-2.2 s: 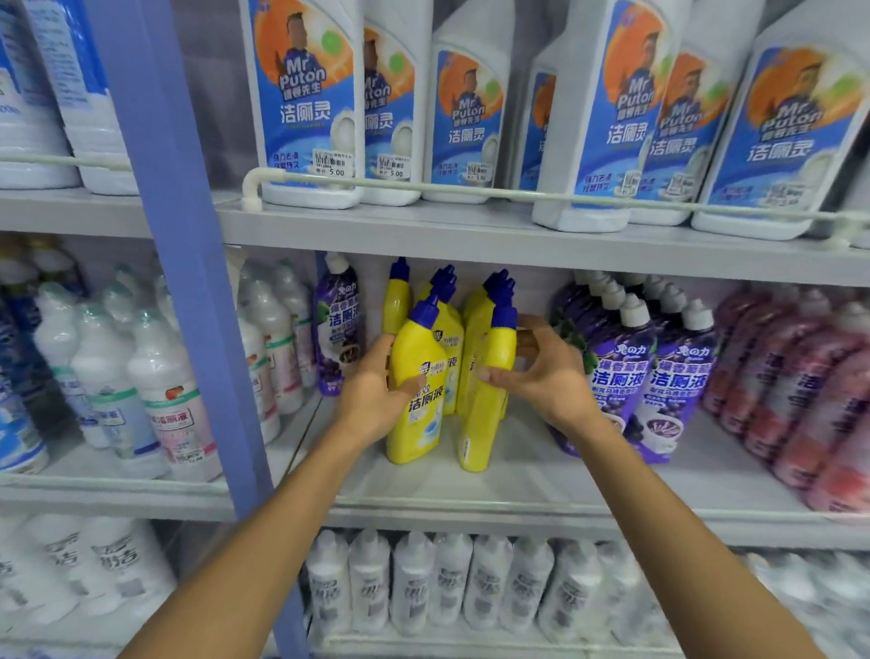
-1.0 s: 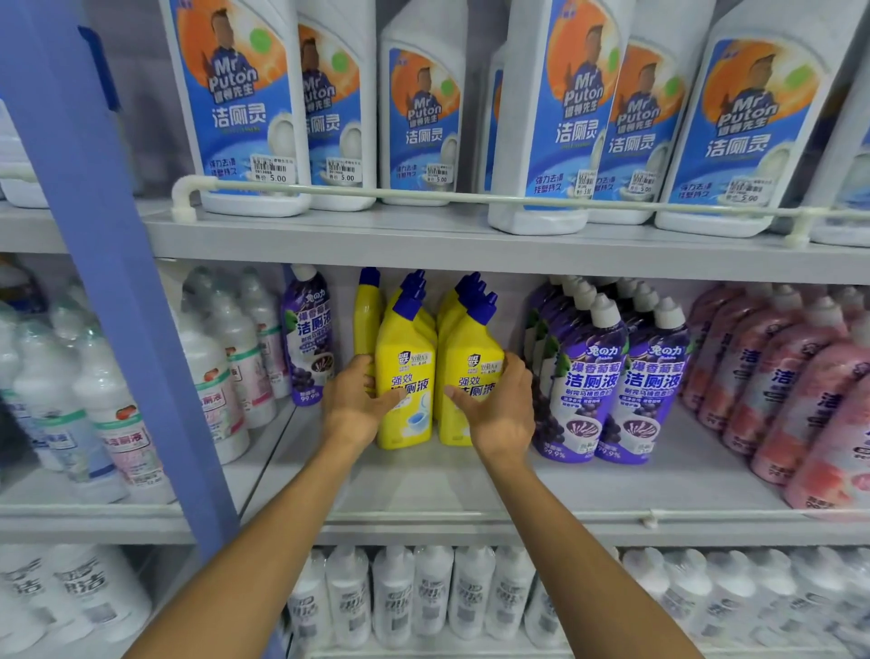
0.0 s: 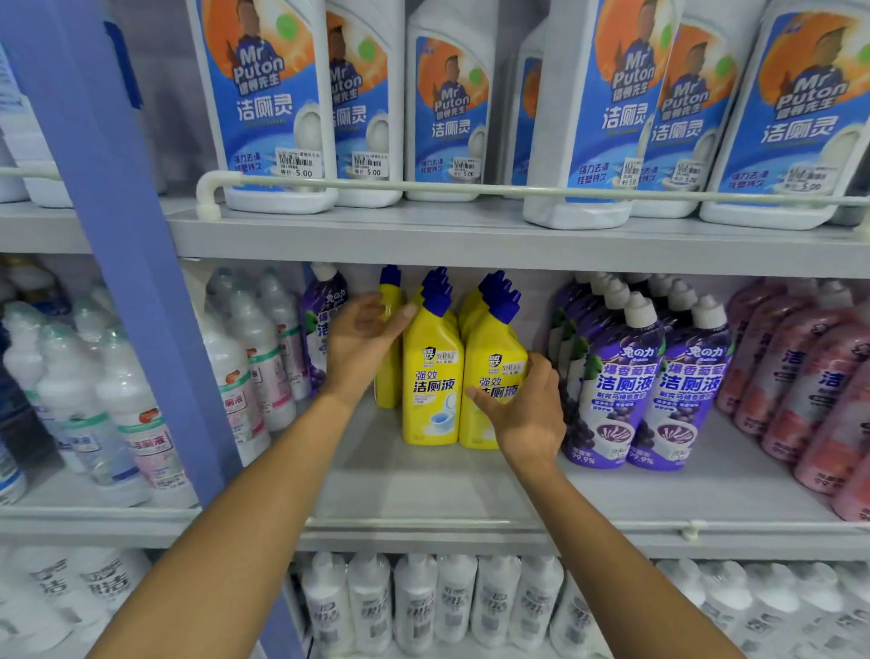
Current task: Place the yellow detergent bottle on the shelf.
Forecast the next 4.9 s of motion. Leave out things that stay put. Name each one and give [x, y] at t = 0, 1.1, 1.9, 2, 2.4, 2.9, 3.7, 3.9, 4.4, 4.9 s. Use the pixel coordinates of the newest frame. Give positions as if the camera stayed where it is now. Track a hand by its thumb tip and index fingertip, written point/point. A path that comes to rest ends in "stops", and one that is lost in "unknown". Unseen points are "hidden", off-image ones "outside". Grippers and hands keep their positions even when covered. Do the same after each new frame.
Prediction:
yellow detergent bottle with blue cap: [389, 342] [375, 390] [501, 436] [498, 435] [451, 412] [443, 407] [437, 397] stops
purple detergent bottle with white cap: [321, 326] [321, 326] [321, 326] [328, 325] [329, 337] [333, 340] [364, 418] [387, 429] [458, 431] [630, 436]
left hand: [413, 313]/[391, 309] [382, 354]/[376, 322] [410, 336]/[395, 330] [353, 325]/[334, 316] [339, 339]/[312, 323] [350, 320]/[325, 311] [371, 402]/[366, 366] [390, 412]/[388, 373] [385, 386]/[366, 363] [429, 390]/[411, 363]
right hand: [468, 384]/[524, 361] [470, 390]/[521, 366] [483, 422]/[512, 383] [483, 422]/[510, 381] [434, 395]/[464, 355] [433, 408]/[465, 349] [437, 392]/[470, 353] [434, 389]/[459, 351] [468, 403]/[485, 363] [629, 415]/[638, 364]

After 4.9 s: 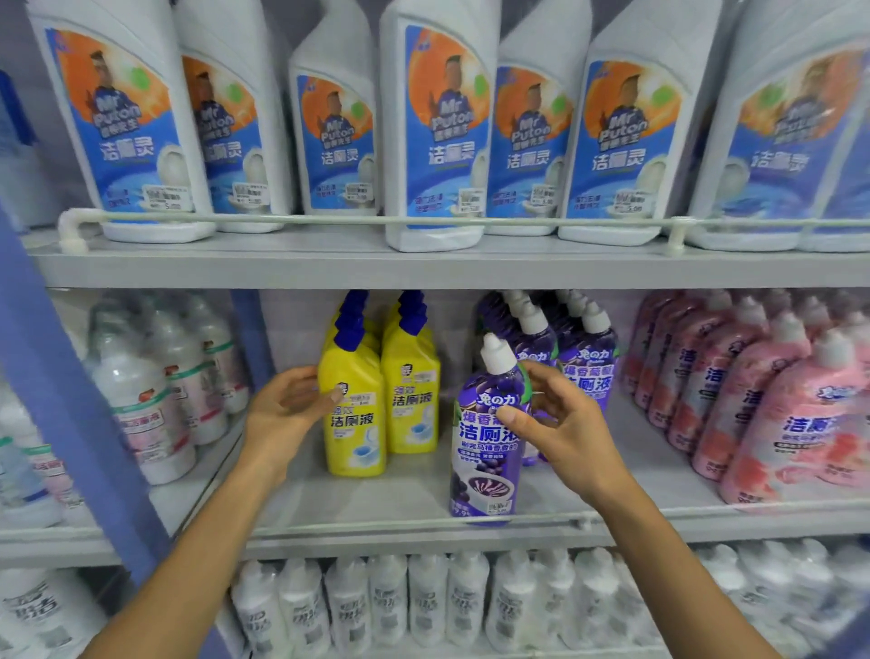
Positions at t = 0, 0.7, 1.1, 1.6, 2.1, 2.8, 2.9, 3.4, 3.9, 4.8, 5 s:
purple detergent bottle with white cap: [489, 435] [552, 418] [547, 416] [545, 416] [548, 416] [540, 415] [537, 414] [535, 414] [536, 415] [533, 404] [533, 404]
left hand: [340, 399]/[323, 374] [379, 393]/[359, 376] [542, 401]/[517, 363] [539, 409]/[505, 367] [543, 383]/[532, 355] [538, 412]/[522, 350] [538, 415]/[518, 352] [538, 416]/[515, 354] [543, 413]/[517, 350] [367, 397]/[333, 360] [355, 395]/[324, 359]
right hand: [506, 415]/[518, 368] [553, 397]/[566, 354] [546, 393]/[557, 348] [545, 395]/[558, 348] [592, 362]/[602, 334] [592, 385]/[603, 335] [589, 385]/[601, 336] [591, 383]/[603, 337] [596, 379]/[616, 340] [393, 380]/[420, 343] [392, 381]/[420, 343]

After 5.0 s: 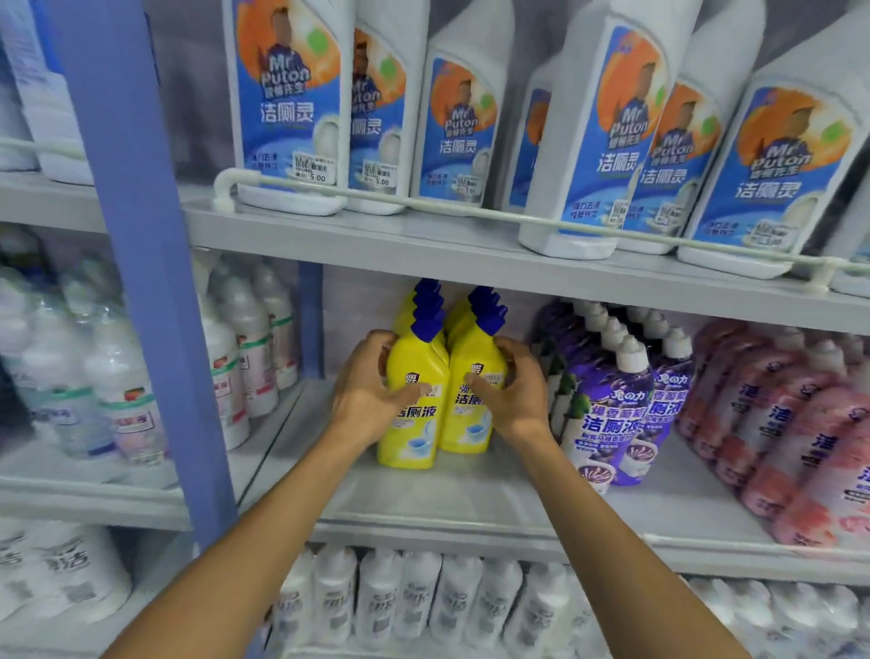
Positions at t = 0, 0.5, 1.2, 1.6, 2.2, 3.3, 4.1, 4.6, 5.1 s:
left hand: [433, 390]/[401, 350] [438, 388]/[405, 351] [467, 388]/[432, 324] [757, 492]/[710, 395] outside outside outside/[860, 413] outside/[863, 415] outside/[831, 416]
right hand: [462, 380]/[490, 345] [467, 380]/[494, 346] [527, 402]/[560, 347] [792, 459]/[815, 389] outside outside outside outside outside

